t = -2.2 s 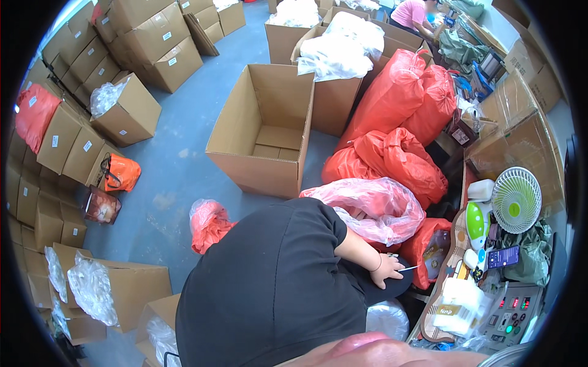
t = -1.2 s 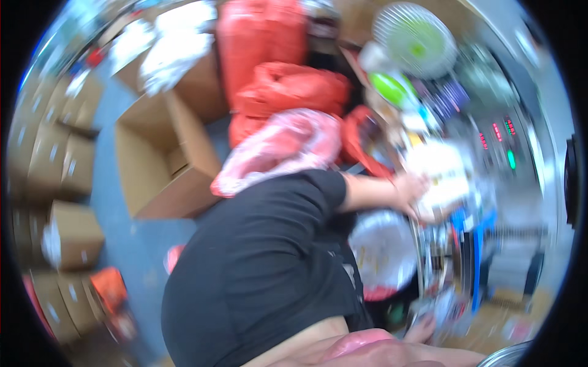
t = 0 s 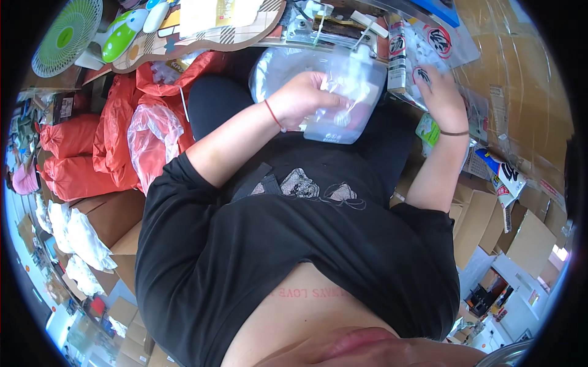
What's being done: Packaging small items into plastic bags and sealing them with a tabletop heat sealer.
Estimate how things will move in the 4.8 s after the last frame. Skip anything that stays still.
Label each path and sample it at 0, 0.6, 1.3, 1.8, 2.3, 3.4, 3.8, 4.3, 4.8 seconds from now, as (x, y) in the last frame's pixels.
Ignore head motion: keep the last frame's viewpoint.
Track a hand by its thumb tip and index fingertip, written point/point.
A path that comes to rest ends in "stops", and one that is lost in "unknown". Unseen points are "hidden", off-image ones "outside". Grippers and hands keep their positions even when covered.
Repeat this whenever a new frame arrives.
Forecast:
clear pouch with gold label: (345, 99) (335, 69) hidden hidden hidden hidden hidden hidden hidden
clear pouch with gold label: hidden (226, 15) (348, 106) (334, 71) (233, 104) (228, 102) (211, 108) (219, 110) (225, 100)
white plastic spout: hidden (435, 86) (377, 61) hidden hidden hidden hidden hidden hidden
left hand: (348, 100)/(353, 97) (248, 21)/(236, 8) (343, 97)/(344, 100) (334, 64)/(340, 61) (217, 97)/(234, 91) (220, 98)/(240, 98) (197, 103)/(221, 105) (202, 107)/(226, 101) (214, 100)/(236, 103)
right hand: (415, 76)/(419, 65) (426, 88)/(431, 78) (381, 53)/(374, 47) (408, 70)/(410, 55) (336, 119)/(338, 115) (304, 106)/(311, 97) (314, 111)/(323, 100) (318, 125)/(333, 103) (312, 111)/(315, 105)

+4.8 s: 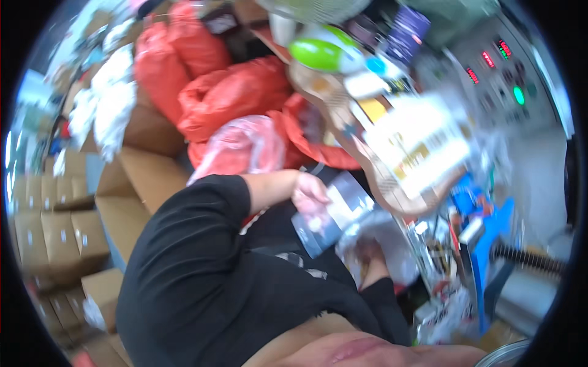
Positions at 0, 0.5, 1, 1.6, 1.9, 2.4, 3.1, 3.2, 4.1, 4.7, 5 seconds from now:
clear pouch with gold label: (333, 213) (343, 212) (401, 304) (391, 307) (410, 293) (416, 285) (405, 289) hidden hidden hidden hidden
clear pouch with gold label: hidden hidden hidden hidden hidden hidden (417, 249) (418, 286) (407, 279) (409, 278) (376, 285)
white plastic spout: hidden hidden (437, 293) (430, 292) (447, 267) hidden hidden hidden hidden hidden hidden
white plastic spout: hidden hidden hidden hidden hidden hidden (425, 306) (438, 301) hidden hidden hidden
left hand: (325, 198)/(334, 218) (342, 195)/(354, 208) (395, 295)/(391, 287) (384, 305)/(389, 302) (407, 287)/(412, 284) (419, 276)/(421, 272) (396, 249)/(398, 240) (399, 271)/(399, 263) (420, 265)/(425, 263) (409, 270)/(411, 268) (383, 263)/(405, 247)
right hand: (358, 244)/(364, 240) (386, 238)/(388, 238) (439, 302)/(443, 290) (444, 314)/(456, 305) (435, 311)/(449, 302) (438, 310)/(447, 302) (435, 309)/(440, 302) (436, 306)/(439, 297) (433, 322)/(435, 320) (369, 242)/(371, 239) (383, 302)/(387, 296)

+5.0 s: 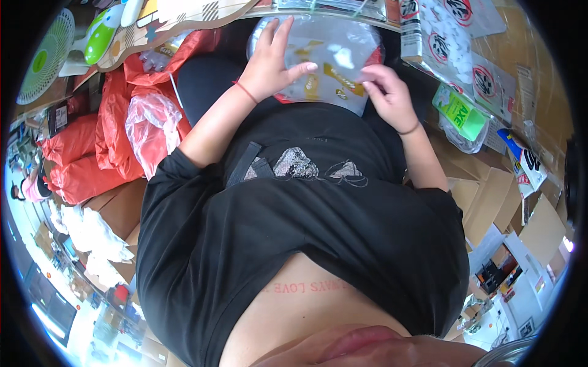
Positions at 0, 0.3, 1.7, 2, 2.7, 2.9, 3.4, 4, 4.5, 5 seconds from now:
clear pouch with gold label: (333, 78) (365, 96) (352, 86) (344, 71) hidden hidden hidden hidden hidden hidden
clear pouch with gold label: hidden hidden hidden hidden (245, 9) (303, 38) (358, 109) (321, 47) (321, 47) hidden
clear pouch with gold label: hidden hidden hidden hidden hidden hidden hidden outside (313, 23) (352, 74)
white plastic spout: hidden (385, 32) (370, 21) (352, 20) hidden hidden hidden hidden hidden hidden
white plastic spout: hidden hidden hidden hidden hidden (447, 34) (387, 36) hidden hidden hidden
white plastic spout: hidden hidden hidden hidden hidden hidden hidden (440, 44) (357, 24) (373, 22)
left hand: (304, 56)/(297, 23) (342, 86)/(352, 58) (332, 80)/(357, 81) (321, 55)/(325, 39) (242, 22)/(241, 16) (300, 43)/(295, 42) (356, 83)/(359, 82) outside (288, 31)/(286, 31) (356, 69)/(359, 69)
right hand: (361, 85)/(357, 76) (411, 76)/(416, 53) (406, 94)/(415, 55) (429, 47)/(439, 24) (434, 39)/(436, 31) (442, 34)/(444, 28) (398, 32)/(392, 19) (441, 45)/(445, 39) (372, 26)/(367, 19) (417, 21)/(412, 5)

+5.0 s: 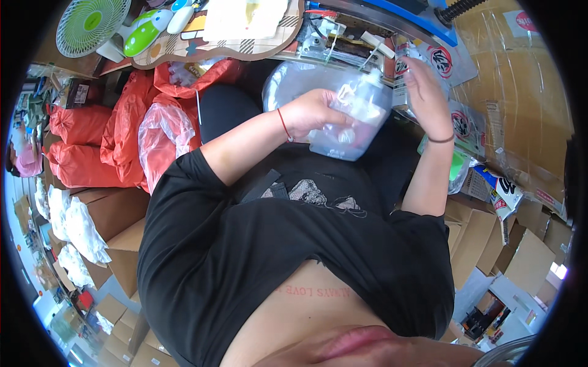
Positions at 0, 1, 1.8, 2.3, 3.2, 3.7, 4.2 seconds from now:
clear pouch with gold label: (352, 119) (338, 101) hidden hidden hidden hidden hidden
clear pouch with gold label: hidden (328, 72) (348, 86) (346, 82) hidden hidden hidden
clear pouch with gold label: hidden hidden hidden (264, 44) (364, 110) (346, 79) (346, 79)
white plastic spout: hidden hidden hidden (432, 97) (387, 80) hidden hidden
left hand: (356, 114)/(358, 115) (313, 80)/(305, 83) (347, 69)/(348, 67) (261, 59)/(270, 45) (357, 110)/(352, 113) (346, 69)/(349, 69) (269, 53)/(265, 34)
right hand: (407, 77)/(405, 64) (374, 78)/(373, 70) (405, 93)/(404, 78) (426, 97)/(428, 88) (393, 73)/(387, 76) (408, 105)/(413, 91) (430, 110)/(430, 103)

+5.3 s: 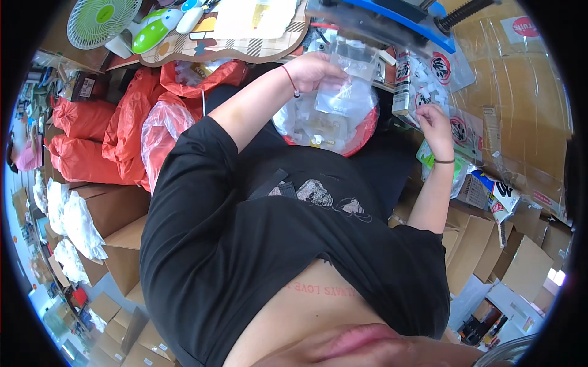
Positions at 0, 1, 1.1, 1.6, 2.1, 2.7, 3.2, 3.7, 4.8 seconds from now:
clear pouch with gold label: hidden (356, 97) (356, 105) (362, 132) (349, 84) (346, 92) hidden hidden hidden
clear pouch with gold label: hidden hidden hidden hidden hidden (313, 59) (358, 127) (346, 82) hidden
white plastic spout: hidden (372, 67) (366, 71) (386, 99) hidden hidden hidden hidden hidden
left hand: (348, 71)/(348, 71) (343, 102)/(335, 103) (343, 102)/(341, 110) (357, 123)/(360, 127) (348, 76)/(350, 74) (290, 65)/(286, 61) (352, 118)/(352, 120) (339, 60)/(339, 61) (356, 121)/(360, 123)
right hand: (420, 117)/(418, 109) (367, 65)/(368, 59) (368, 72)/(368, 65) (389, 89)/(386, 83) (412, 98)/(414, 85) (390, 92)/(392, 86) (383, 82)/(373, 79) (409, 115)/(408, 110) (396, 89)/(399, 78)

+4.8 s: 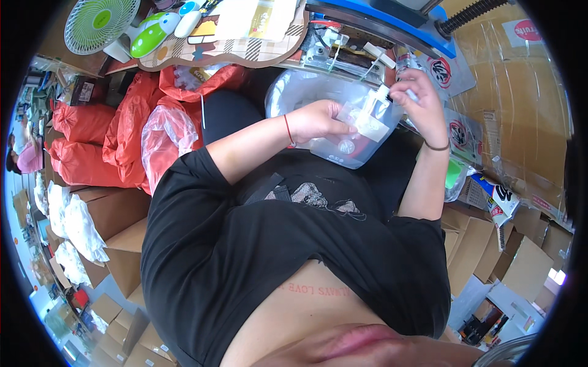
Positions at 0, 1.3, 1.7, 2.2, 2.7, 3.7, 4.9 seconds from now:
clear pouch with gold label: hidden (346, 105) (351, 94) (345, 89) hidden hidden hidden
clear pouch with gold label: hidden hidden hidden (262, 16) (351, 93) (346, 91) hidden
clear pouch with gold label: hidden hidden hidden hidden hidden (261, 17) (360, 129)
white plastic spout: hidden (366, 79) (360, 55) hidden hidden hidden hidden
white plastic spout: hidden hidden hidden hidden hidden (421, 114) (382, 94)
left hand: (355, 126)/(359, 127) (338, 108)/(337, 114) (349, 91)/(353, 89) (281, 46)/(271, 27) (328, 92)/(322, 94) (269, 41)/(261, 22) (356, 127)/(360, 130)
right hand: (396, 93)/(399, 82) (368, 73)/(361, 72) (418, 88)/(421, 74) (425, 97)/(425, 89) (370, 72)/(368, 66) (417, 116)/(417, 114) (403, 87)/(402, 88)

